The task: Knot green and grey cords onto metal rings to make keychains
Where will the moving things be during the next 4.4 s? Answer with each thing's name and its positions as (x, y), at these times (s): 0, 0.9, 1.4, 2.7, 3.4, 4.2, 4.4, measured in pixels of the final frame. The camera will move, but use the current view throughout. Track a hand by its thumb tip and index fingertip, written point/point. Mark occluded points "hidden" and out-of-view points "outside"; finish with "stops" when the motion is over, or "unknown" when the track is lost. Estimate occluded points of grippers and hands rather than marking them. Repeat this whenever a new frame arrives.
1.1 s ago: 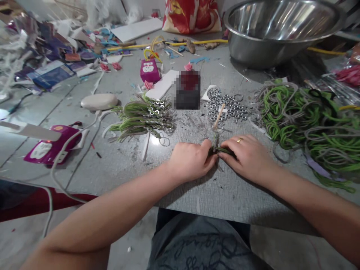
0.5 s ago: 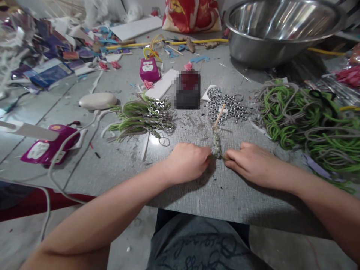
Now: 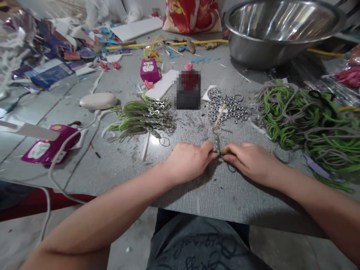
green and grey cord keychain with metal ring: (217, 150) (217, 151) (217, 151) (219, 149) (222, 140) (212, 133) (207, 128)
left hand: (213, 155)/(203, 152) (215, 159)/(202, 154) (213, 158)/(202, 159) (210, 145)/(203, 151) (218, 146)/(213, 117) (208, 129)/(199, 148) (202, 122)/(197, 137)
right hand: (224, 155)/(225, 156) (223, 158)/(227, 155) (224, 155)/(227, 157) (219, 128)/(220, 130) (226, 123)/(231, 125) (241, 126)/(245, 129) (234, 129)/(238, 132)

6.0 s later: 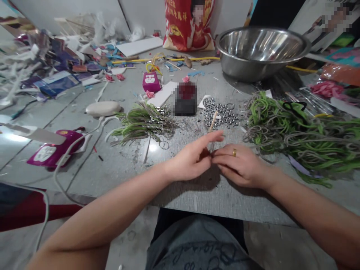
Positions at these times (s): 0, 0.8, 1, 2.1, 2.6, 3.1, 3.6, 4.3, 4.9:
grey cord: (213, 152) (199, 140) (202, 143) (209, 141) (210, 141) hidden hidden (208, 140) (208, 140)
green cord: hidden hidden hidden hidden (227, 123) (197, 144) (195, 152) (192, 125) (194, 132)
left hand: (209, 158)/(225, 133) (182, 120)/(183, 128) (190, 130)/(189, 137) (199, 145)/(203, 144) (199, 146)/(204, 145) (208, 157)/(220, 141) (209, 157)/(219, 152) (186, 120)/(192, 122) (185, 116)/(189, 121)
right hand: (221, 164)/(210, 164) (262, 114)/(261, 115) (252, 117)/(257, 117) (241, 129)/(243, 129) (232, 140)/(223, 129) (213, 172)/(197, 163) (214, 174)/(197, 165) (228, 135)/(225, 136) (249, 120)/(244, 118)

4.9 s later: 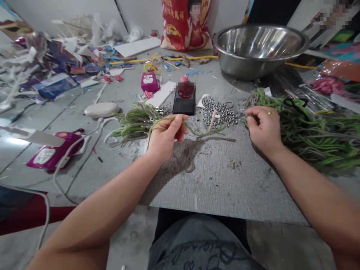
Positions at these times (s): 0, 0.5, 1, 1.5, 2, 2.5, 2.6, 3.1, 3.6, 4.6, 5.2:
green cord: (192, 131) (196, 132) (202, 134) stops
thin metal wire: hidden hidden hidden hidden hidden (246, 114) (246, 108) (277, 44) (284, 65) (230, 116) (221, 132)
left hand: (184, 116)/(188, 121) (190, 123)/(192, 126) (195, 135)/(194, 125) (190, 135)/(189, 144) (194, 137)/(194, 143) (198, 140)/(198, 146) (198, 141)/(198, 146) (196, 139)/(201, 133) (218, 142)/(219, 148) (217, 151)/(218, 158) (198, 131)/(208, 127)
right hand: (249, 118)/(244, 116) (245, 120)/(238, 119) (258, 109)/(255, 106) (246, 108)/(241, 106) (247, 109)/(244, 108) (246, 110)/(247, 111) (247, 105)/(248, 107) (297, 27)/(301, 34) (262, 83)/(265, 88) (222, 125)/(221, 129) (230, 123)/(231, 122)

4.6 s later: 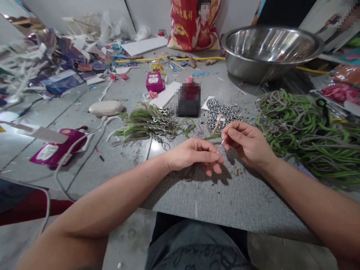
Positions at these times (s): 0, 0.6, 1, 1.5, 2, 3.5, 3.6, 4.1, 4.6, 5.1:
thin metal wire: (237, 121) (227, 138) (222, 131) (226, 128) (219, 132) (209, 134) (209, 136) (244, 134) (261, 105) (223, 142)
left hand: (222, 157)/(223, 164) (204, 136)/(215, 132) (204, 124)/(214, 121) (195, 140)/(203, 142) (178, 159)/(173, 165) (201, 122)/(212, 117) (203, 123)/(214, 117) (214, 146)/(222, 139) (219, 168)/(222, 176) (215, 152)/(231, 146)
right hand: (228, 131)/(227, 134) (238, 128)/(238, 128) (225, 135)/(226, 133) (247, 119)/(245, 120) (258, 112)/(259, 114) (217, 150)/(204, 137) (215, 154)/(201, 141) (228, 139)/(221, 144) (219, 143)/(216, 150) (234, 123)/(230, 128)

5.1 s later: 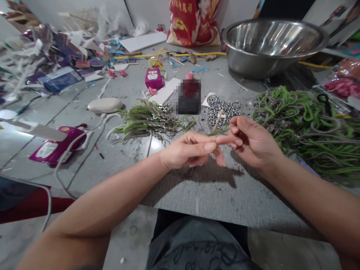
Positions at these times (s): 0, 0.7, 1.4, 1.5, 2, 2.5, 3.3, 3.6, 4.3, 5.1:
thin metal wire: (224, 138) (218, 131) (221, 144) (221, 145) (220, 147) (221, 148) (214, 128) (214, 138) (217, 146) (216, 147)
left hand: (216, 148)/(232, 142) (211, 142)/(219, 116) (218, 158)/(218, 167) (218, 159)/(216, 169) (219, 163)/(215, 173) (223, 162)/(240, 153) (211, 141)/(220, 111) (216, 148)/(226, 137) (220, 156)/(220, 160) (213, 153)/(212, 155)
right hand: (236, 118)/(231, 125) (220, 145)/(213, 144) (221, 138)/(226, 144) (220, 139)/(225, 145) (217, 140)/(223, 145) (223, 130)/(230, 137) (220, 144)/(216, 142) (216, 146)/(219, 135) (216, 143)/(217, 143) (215, 151)/(220, 146)

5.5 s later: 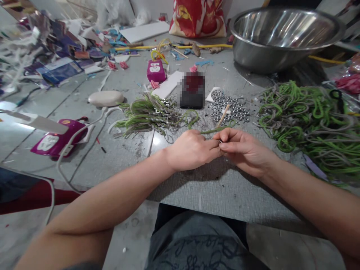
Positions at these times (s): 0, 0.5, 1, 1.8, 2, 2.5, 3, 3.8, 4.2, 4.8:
thin metal wire: (220, 143) (220, 135) (225, 132) (222, 132) (222, 133) (222, 137) stops
left hand: (218, 151)/(212, 152) (224, 145)/(229, 144) (227, 136)/(224, 134) (224, 131)/(221, 145) (225, 133)/(219, 147) (229, 138)/(216, 151) (230, 139)/(213, 153) (228, 137)/(219, 151) (228, 138)/(212, 153) (226, 138)/(219, 152)
right hand: (220, 148)/(225, 142) (226, 131)/(221, 135) (226, 130)/(228, 136) (227, 131)/(225, 144) (225, 133)/(224, 146) (223, 136)/(220, 150) (221, 138)/(224, 151) (221, 137)/(224, 147) (221, 140)/(225, 149) (222, 136)/(231, 148)

